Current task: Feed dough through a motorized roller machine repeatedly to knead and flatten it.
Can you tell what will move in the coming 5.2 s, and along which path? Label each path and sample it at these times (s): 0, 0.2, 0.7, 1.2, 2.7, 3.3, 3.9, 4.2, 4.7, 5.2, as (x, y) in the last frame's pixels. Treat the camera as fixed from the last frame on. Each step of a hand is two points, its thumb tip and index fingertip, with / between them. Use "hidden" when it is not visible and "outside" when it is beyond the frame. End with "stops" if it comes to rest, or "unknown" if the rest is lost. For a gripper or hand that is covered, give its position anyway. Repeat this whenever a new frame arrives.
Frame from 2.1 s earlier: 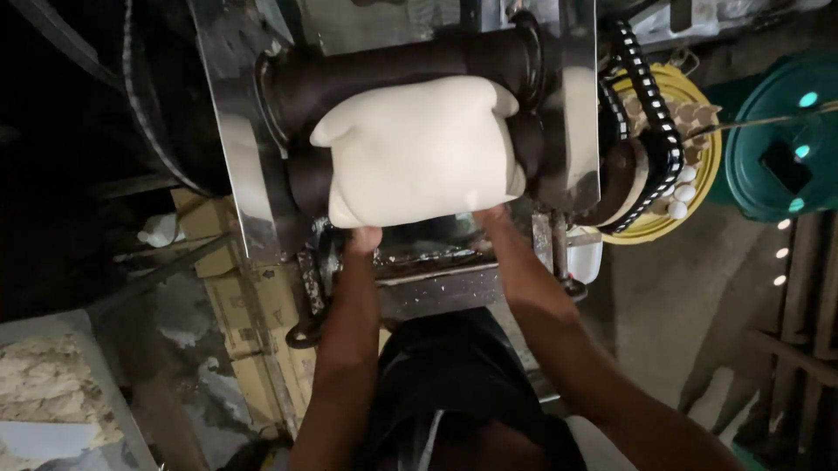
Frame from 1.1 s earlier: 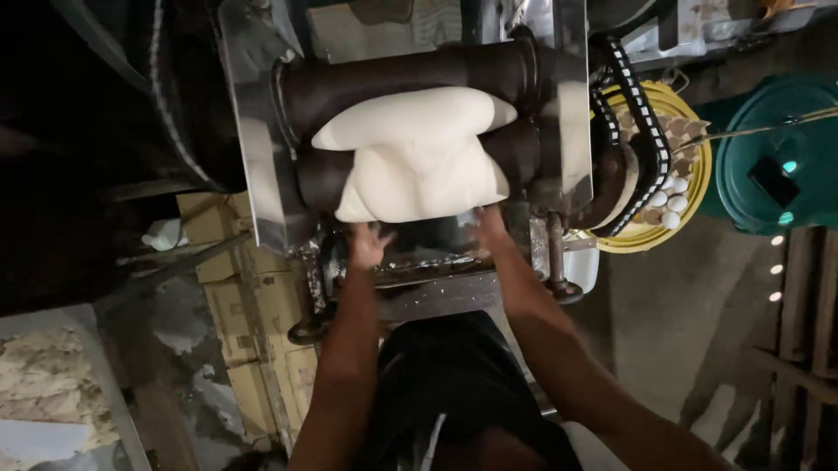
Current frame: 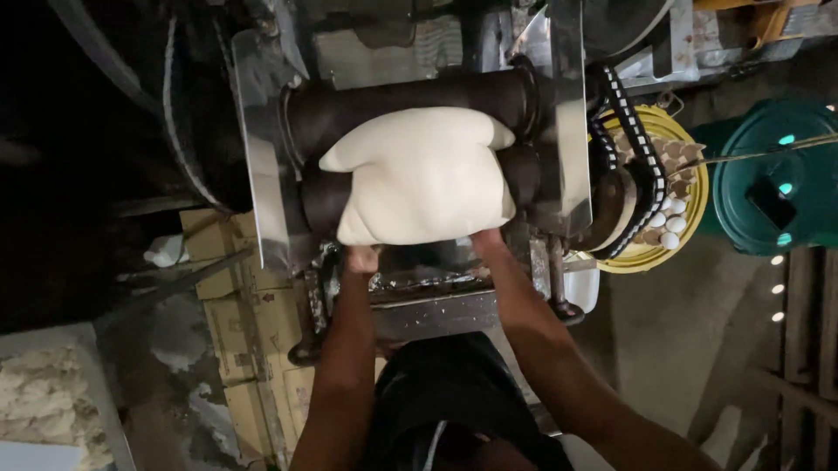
left hand: (347, 230)/(353, 225) (346, 222)/(359, 203) (357, 233)/(363, 209) (352, 235)/(358, 223) (354, 226)/(368, 203) (357, 243)/(364, 233) (357, 219)/(377, 195) (347, 237)/(363, 219) (350, 237)/(359, 231) (359, 234)/(368, 210)
right hand: (490, 206)/(473, 204) (498, 197)/(472, 185) (522, 224)/(493, 201) (494, 204)/(478, 199) (491, 207)/(467, 187) (495, 224)/(477, 226) (500, 203)/(473, 180) (511, 235)/(490, 215) (489, 201)/(466, 192) (497, 221)/(478, 199)

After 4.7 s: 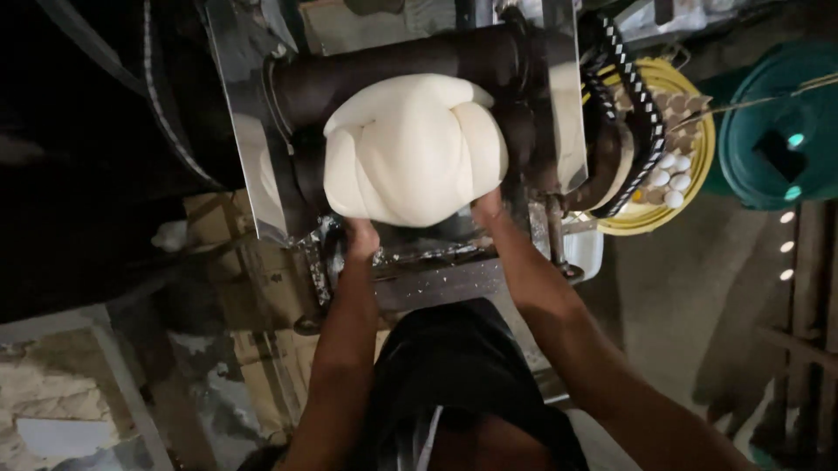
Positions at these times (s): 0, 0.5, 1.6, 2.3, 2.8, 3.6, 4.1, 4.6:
left hand: (350, 208)/(359, 203) (355, 200)/(364, 177) (355, 212)/(368, 182) (351, 200)/(356, 181) (354, 219)/(362, 193) (355, 204)/(370, 182) (354, 236)/(361, 218) (353, 204)/(362, 183)
right hand: (487, 165)/(464, 158) (493, 181)/(474, 161) (506, 183)/(483, 162) (484, 175)/(462, 161) (504, 198)/(484, 174) (487, 177)/(458, 163) (521, 194)/(499, 191) (488, 172)/(463, 161)

